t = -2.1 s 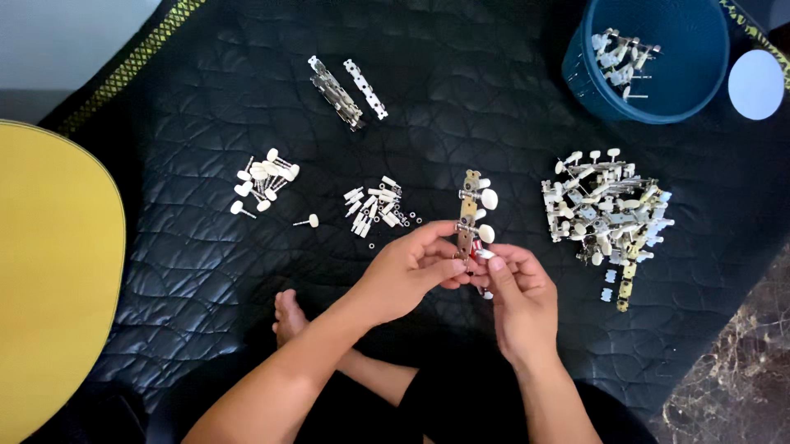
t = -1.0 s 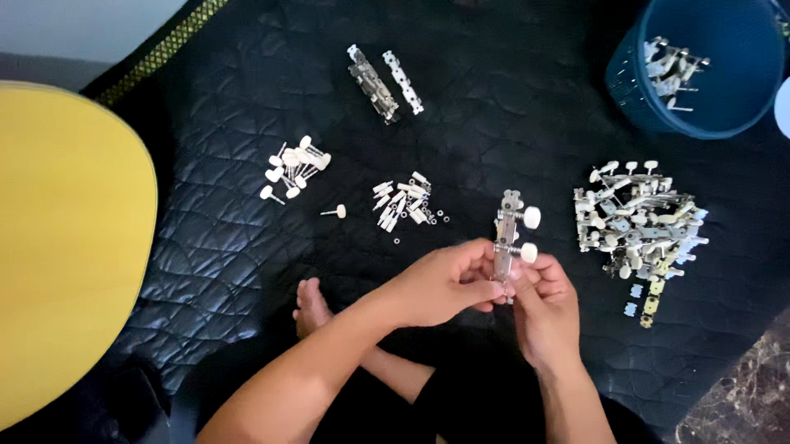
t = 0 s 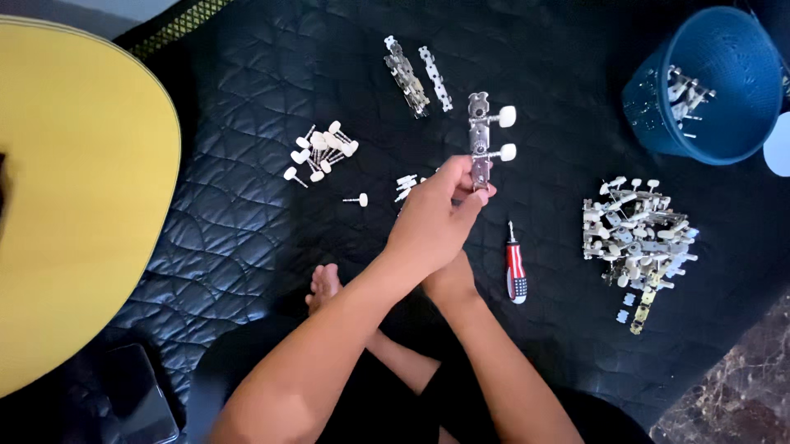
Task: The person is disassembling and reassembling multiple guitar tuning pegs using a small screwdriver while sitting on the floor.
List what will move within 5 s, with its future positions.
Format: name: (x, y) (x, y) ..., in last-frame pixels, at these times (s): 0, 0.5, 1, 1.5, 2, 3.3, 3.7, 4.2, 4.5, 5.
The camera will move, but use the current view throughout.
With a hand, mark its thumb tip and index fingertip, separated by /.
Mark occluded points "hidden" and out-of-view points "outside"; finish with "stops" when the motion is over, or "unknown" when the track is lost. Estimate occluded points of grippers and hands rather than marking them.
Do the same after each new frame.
metal tuner plate with white-knobbed pegs: (480, 141) (507, 174) (518, 204) (523, 213) (543, 235) (547, 238) (546, 234) (531, 220) (506, 171) (501, 163)
small metal gear: hidden hidden (533, 264) (530, 264) (519, 255) (521, 259) (527, 255) (511, 245) (492, 206) (490, 199)
left hand: (485, 195)/(484, 173) (502, 223)/(498, 199) (506, 247)/(508, 226) (508, 255)/(508, 237) (510, 258)/(519, 241) (519, 265)/(530, 244) (523, 272)/(532, 249) (505, 257)/(516, 239) (489, 220)/(495, 196) (491, 214)/(491, 190)
right hand: (410, 248)/(411, 243) (498, 284)/(495, 270) (536, 269)/(538, 253) (529, 272)/(535, 256) (513, 264)/(526, 255) (526, 262)/(547, 256) (524, 258)/(552, 247) (513, 246)/(530, 231) (512, 236)/(510, 221) (429, 256)/(429, 239)

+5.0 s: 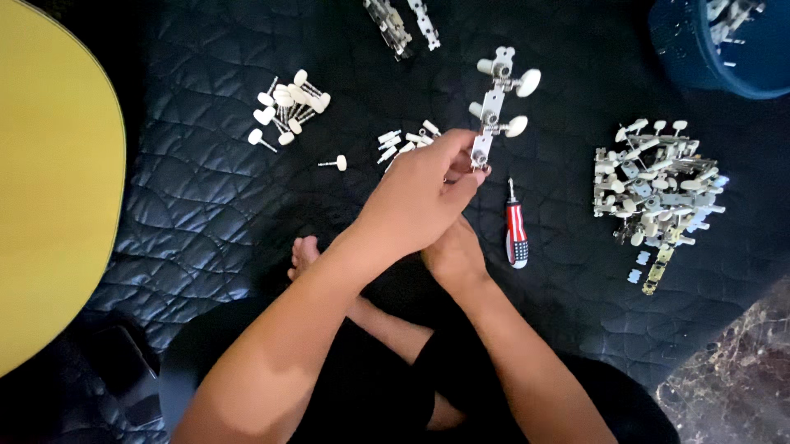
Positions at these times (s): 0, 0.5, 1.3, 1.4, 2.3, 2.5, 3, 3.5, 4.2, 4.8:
metal tuner plate with white-knobbed pegs: (491, 111) (507, 124) (496, 112) (497, 111) (501, 116) (500, 118) (511, 131) (516, 136) (504, 126) (505, 144)
small metal gear: (479, 157) (494, 168) (486, 159) (486, 159) (489, 164) (487, 165) (496, 175) (499, 180) (491, 173) hidden
left hand: (479, 176)/(481, 145) (494, 189)/(495, 155) (488, 178)/(486, 146) (488, 178)/(488, 146) (488, 185)/(490, 149) (487, 185)/(489, 149) (496, 192)/(501, 163) (496, 196)/(501, 167) (488, 190)/(491, 159) (499, 204)/(514, 185)
right hand: (422, 222)/(422, 203) (427, 214)/(428, 197) (434, 208)/(437, 196) (434, 205)/(437, 194) (445, 200)/(448, 198) (460, 196)/(462, 195) (515, 191)/(519, 184) (509, 190)/(513, 182) (450, 202)/(456, 197) (498, 190)/(498, 177)

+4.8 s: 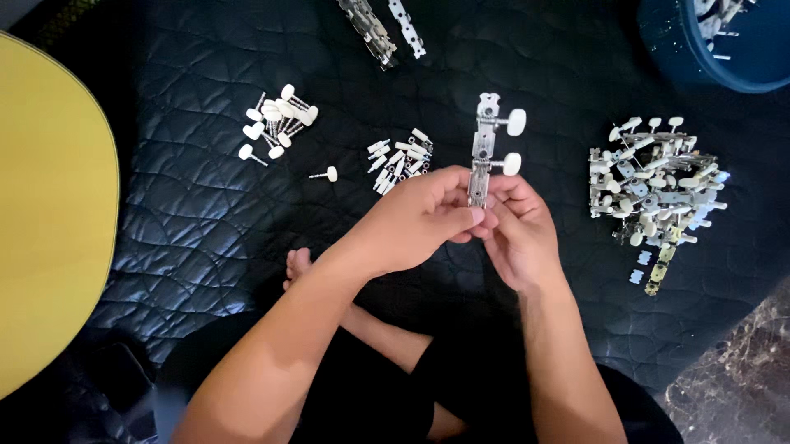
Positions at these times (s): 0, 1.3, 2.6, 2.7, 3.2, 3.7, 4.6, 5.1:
metal tuner plate with white-knobbed pegs: (483, 153) (437, 173) (465, 188) (467, 189) (547, 199) (555, 210) (553, 210) (562, 207)
tuning key with white knob: (327, 175) (327, 175) (335, 135) (420, 171) (537, 247) (531, 256) (534, 266) (543, 261)
left hand: (478, 215)/(495, 193) (437, 220)/(429, 218) (453, 202)/(451, 196) (467, 210)/(463, 203) (503, 240)/(513, 225) (501, 247)/(518, 238) (501, 253)/(521, 239) (514, 250)/(527, 235)
right hand: (482, 198)/(481, 185) (469, 189)/(465, 183) (350, 150)/(351, 133) (414, 180)/(436, 166) (535, 258)/(545, 239) (530, 263)/(529, 247) stops

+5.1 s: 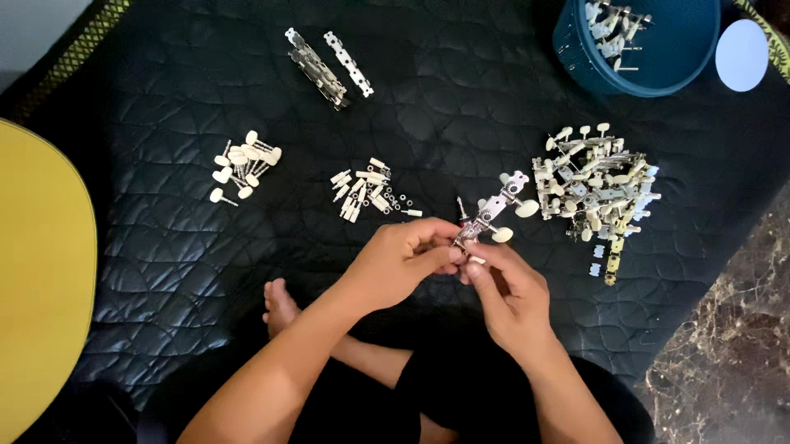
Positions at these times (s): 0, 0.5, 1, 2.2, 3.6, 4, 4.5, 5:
metal tuner plate with white-knobbed pegs: (491, 211) (501, 220) (511, 247) (442, 149) (434, 143) (465, 171) (464, 166) (473, 173)
tuning key with white knob: (473, 258) (483, 257) (486, 263) hidden (304, 180) stops
tuning key with white knob: hidden hidden hidden hidden (458, 214) (449, 221) (443, 231) (454, 236)
left hand: (456, 253)/(468, 238) (458, 255)/(472, 237) (455, 260)/(474, 254) (427, 205)/(429, 183) (403, 198)/(422, 175) (418, 219)/(444, 204) (424, 233)/(441, 205) (433, 233)/(459, 212)
right hand: (471, 268)/(465, 245) (488, 261)/(481, 250) (491, 267)/(483, 262) (407, 230)/(402, 226) (464, 225)/(463, 207) (453, 231)/(448, 211) (457, 235)/(439, 220) (461, 248)/(446, 221)

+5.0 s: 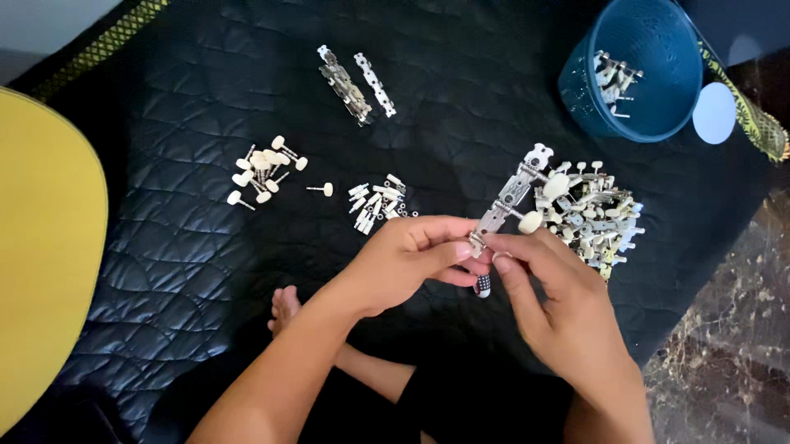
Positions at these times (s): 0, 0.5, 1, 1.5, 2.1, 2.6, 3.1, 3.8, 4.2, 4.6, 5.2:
metal tuner plate with white-knobbed pegs: (510, 197) (504, 186) (505, 192) (459, 152) (400, 113) (401, 115) (430, 133) (518, 227) (520, 236) (517, 248) (428, 152)
tuning key with white knob: (496, 253) (496, 243) (489, 247) (451, 213) (409, 175) (412, 175) (426, 189) (499, 274) (501, 281) (501, 289) (441, 194)
left hand: (470, 249)/(492, 232) (469, 245)/(490, 224) (462, 240)/(485, 223) (428, 201)/(446, 200) (382, 169)/(397, 163) (383, 170)/(398, 162) (404, 182)/(414, 170) (481, 262)/(494, 248) (486, 265)/(497, 251) (485, 273)/(500, 259) (420, 194)/(423, 172)
right hand: (503, 264)/(488, 238) (504, 267)/(516, 229) (496, 259)/(484, 237) (453, 221)/(440, 206) (403, 243)/(399, 233) (402, 228)/(406, 226) (407, 229)/(410, 224) (517, 259)/(519, 251) (508, 262)/(505, 258) (500, 266)/(500, 263) (417, 241)/(412, 228)

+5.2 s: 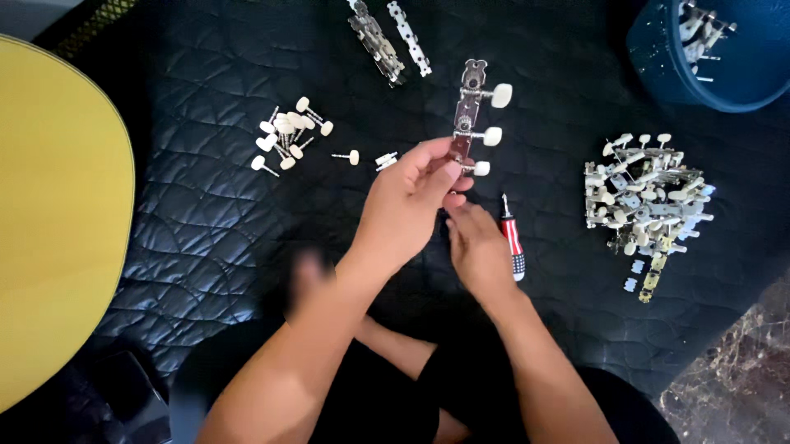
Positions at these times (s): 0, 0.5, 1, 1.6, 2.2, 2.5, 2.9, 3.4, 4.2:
metal tuner plate with white-knobbed pegs: (467, 117) (472, 116) (490, 127) (522, 158) (539, 169) (551, 177) (557, 188) (565, 194) (562, 199)
tuning key with white knob: (478, 168) (483, 168) (494, 180) (512, 203) hidden hidden hidden hidden hidden
white string post: hidden hidden hidden (488, 171) (488, 181) (500, 185) (501, 197) stops
left hand: (453, 167)/(458, 141) (457, 170)/(462, 143) (469, 181)/(479, 154) (493, 209)/(497, 176) (497, 222)/(509, 188) (508, 229)/(518, 194) (510, 243)/(524, 209) stops
right hand: (447, 218)/(442, 204) (432, 218)/(438, 218) (437, 232)/(442, 237) (509, 218)/(517, 210) (502, 212)/(510, 204) (511, 216)/(579, 178) (510, 230)/(517, 184) (529, 237)/(516, 199) (521, 236)/(511, 199)

